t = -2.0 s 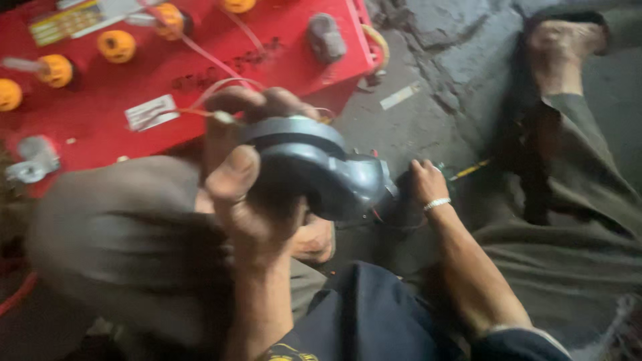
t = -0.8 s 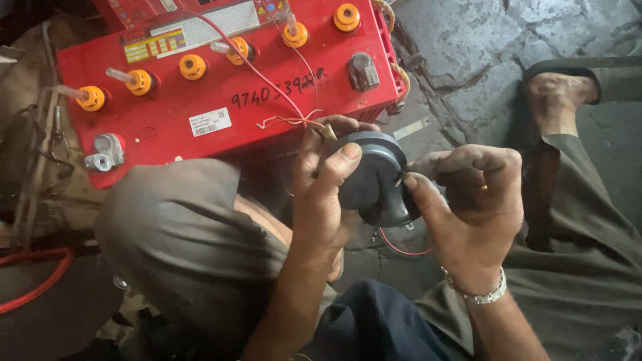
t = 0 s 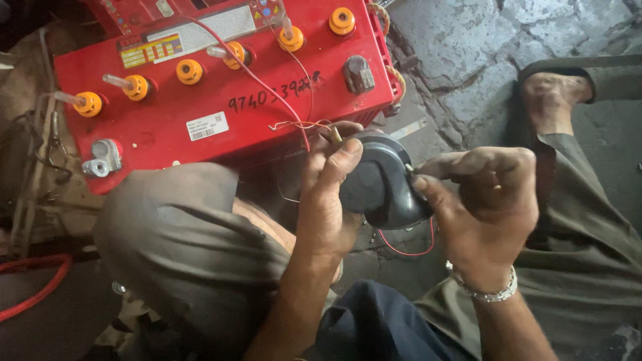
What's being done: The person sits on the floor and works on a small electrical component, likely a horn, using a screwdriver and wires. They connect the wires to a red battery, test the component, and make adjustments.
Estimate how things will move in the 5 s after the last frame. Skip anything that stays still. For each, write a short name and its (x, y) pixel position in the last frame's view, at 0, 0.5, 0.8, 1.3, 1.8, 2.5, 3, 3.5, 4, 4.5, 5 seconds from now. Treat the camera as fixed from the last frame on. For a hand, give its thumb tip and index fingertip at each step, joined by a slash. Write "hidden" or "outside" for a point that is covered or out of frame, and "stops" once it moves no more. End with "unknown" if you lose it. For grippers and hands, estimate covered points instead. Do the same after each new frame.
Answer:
black and brass snail horn with wires: (381, 180) (373, 186) (377, 191) (374, 148) (338, 74) (377, 68) (379, 77) (380, 78) (354, 82) (343, 94) (336, 85)
left hand: (351, 144)/(355, 127) (367, 173)/(354, 139) (373, 199)/(354, 156) (365, 179)/(208, 142) (343, 210)/(309, 148) (376, 89)/(369, 29) (363, 90)/(365, 30) (367, 91)/(354, 37) (347, 109)/(356, 77) (342, 96)/(326, 73) (342, 100)/(318, 62)
right hand: (419, 178)/(470, 167) (410, 181)/(451, 152) (411, 192)/(427, 156) (416, 153)/(456, 122) (367, 75)/(402, 32) (391, 71)/(396, 26) (385, 57)/(406, 22) (477, 105)/(482, 101) (423, 179)/(422, 177) (383, 231)/(383, 227) (374, 241)/(369, 232)

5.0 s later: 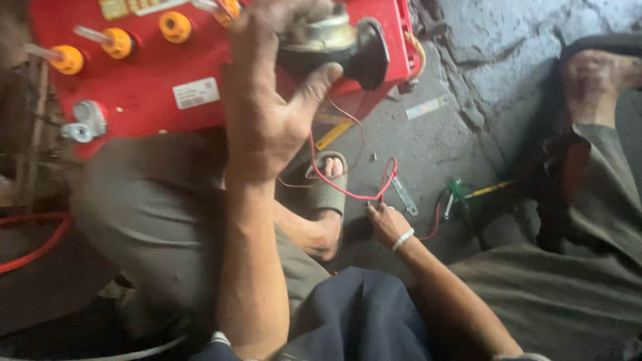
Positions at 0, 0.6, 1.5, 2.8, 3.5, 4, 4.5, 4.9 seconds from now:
black and brass snail horn with wires: (331, 48) (332, 53) (321, 55) (333, 57) (330, 55) (355, 53) (349, 59) (353, 65)
left hand: (338, 67)/(308, 17) (338, 82)/(308, 22) (343, 81)/(319, 36) (348, 82)/(311, 26) (337, 77)/(287, 24) (347, 73)/(323, 38) (326, 82)/(305, 55) (334, 76)/(317, 52)
right hand: (376, 220)/(372, 211) (376, 234)/(371, 232) (355, 66)/(360, 57) (381, 40)/(406, 20) (413, 161)/(412, 160) (392, 138)/(390, 136) (348, 170)/(343, 167) (318, 185)/(313, 183)

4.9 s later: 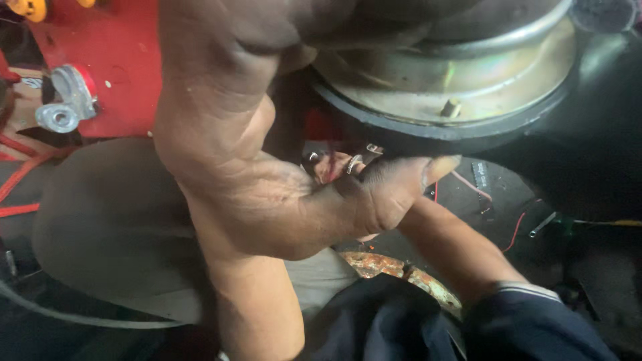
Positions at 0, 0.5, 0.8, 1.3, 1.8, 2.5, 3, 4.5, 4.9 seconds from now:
black and brass snail horn with wires: (451, 80) (442, 58) (301, 66) (339, 34) (465, 53) (496, 7) (455, 75) (388, 173) (379, 192)
tiny metal nut: hidden hidden hidden hidden hidden hidden hidden (413, 207) (437, 197)
left hand: (405, 90)/(380, 39) (385, 116)/(371, 78) (354, 100)/(344, 73) (368, 68)/(373, 55) outside (399, 9)/outside (448, 150)/(442, 44) (422, 222)/(403, 95) (421, 235)/(399, 159)
right hand: (364, 154)/(359, 149) (366, 154)/(359, 148) (365, 154)/(356, 147) (363, 151)/(353, 145) (352, 152)/(341, 144) (368, 154)/(355, 144) (409, 160)/(393, 146) (443, 220)/(491, 209) (482, 212)/(555, 232)

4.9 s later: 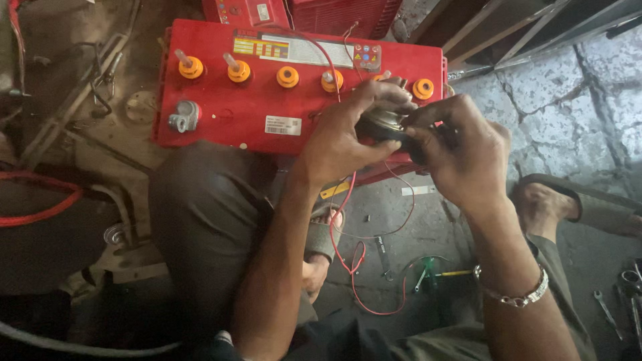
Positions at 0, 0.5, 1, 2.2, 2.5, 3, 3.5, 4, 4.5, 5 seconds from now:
black and brass snail horn with wires: (389, 122) (398, 122) (402, 122) (398, 121) (399, 122) (402, 123) (394, 119) (395, 117) (412, 129) (405, 102)
left hand: (396, 145)/(402, 102) (401, 140)/(400, 118) (398, 140)/(400, 119) (398, 140)/(404, 118) (398, 139)/(404, 118) (399, 137)/(407, 113) (402, 143)/(396, 108) (396, 146)/(393, 116) (402, 155)/(424, 125) (408, 117)/(392, 70)
right hand: (414, 127)/(428, 122) (436, 116)/(451, 93) (446, 114)/(459, 102) (441, 118)/(454, 105) (442, 117)/(455, 106) (446, 116)/(465, 100) (436, 128)/(447, 108) (391, 149)/(421, 108) (465, 218)/(457, 212) (443, 248)/(437, 237)

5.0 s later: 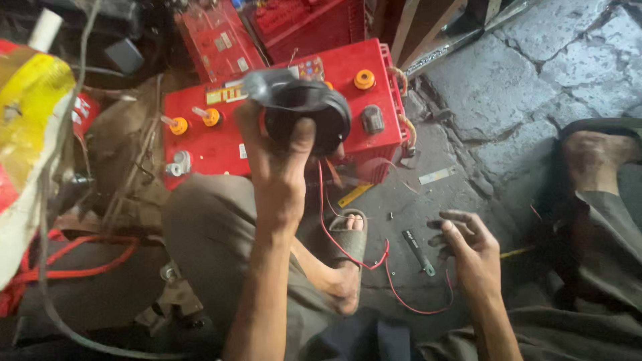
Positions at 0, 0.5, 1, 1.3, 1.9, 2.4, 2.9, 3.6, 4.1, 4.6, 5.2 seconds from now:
black and brass snail horn with wires: (301, 112) (330, 170) (323, 187) (316, 157) (332, 137) (333, 149) (335, 130) (328, 127) stops
small metal screw: hidden hidden hidden hidden hidden hidden hidden (396, 80) (324, 106) (318, 108) hidden
left hand: (306, 123)/(281, 93) (315, 175)/(324, 152) (338, 194)/(331, 151) (330, 166)/(318, 122) (340, 123)/(329, 115) (333, 134)/(324, 123) (335, 142)/(324, 113) (329, 140)/(319, 107) (331, 142)/(314, 105) stops
right hand: (448, 224)/(442, 215) (346, 202)/(384, 149) (344, 195)/(321, 133) (338, 151)/(313, 80) (431, 211)/(435, 209) (426, 276)/(422, 268) (427, 191)/(429, 190) (364, 110)/(362, 87) (334, 114)/(334, 95) (326, 113)/(325, 96) (334, 114)/(330, 95)

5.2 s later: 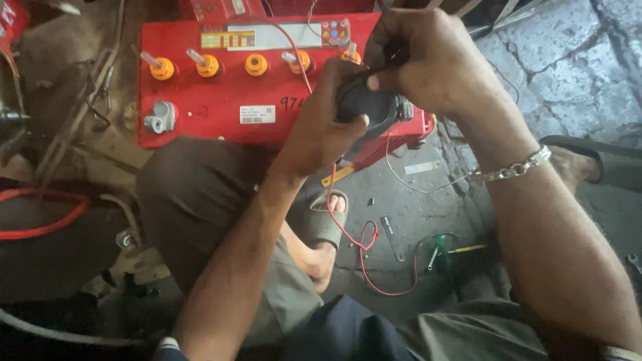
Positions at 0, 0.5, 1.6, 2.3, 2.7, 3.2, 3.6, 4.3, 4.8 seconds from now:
black and brass snail horn with wires: (366, 102) (366, 106) (382, 126) stops
left hand: (363, 120)/(363, 72) (358, 124)/(372, 85) (383, 132)/(389, 109) (391, 136)/(397, 106) (392, 138)/(394, 109) (391, 153)/(391, 94) (392, 154)/(394, 89) (391, 154)/(390, 94) (391, 145)/(390, 91)
right hand: (379, 85)/(381, 62) (387, 96)/(397, 73) (366, 270)/(368, 255) (365, 267)/(368, 264) (418, 222)/(423, 216) (402, 125)/(407, 115) (402, 127)/(402, 117) (401, 128)/(397, 121) (416, 113)/(412, 107)

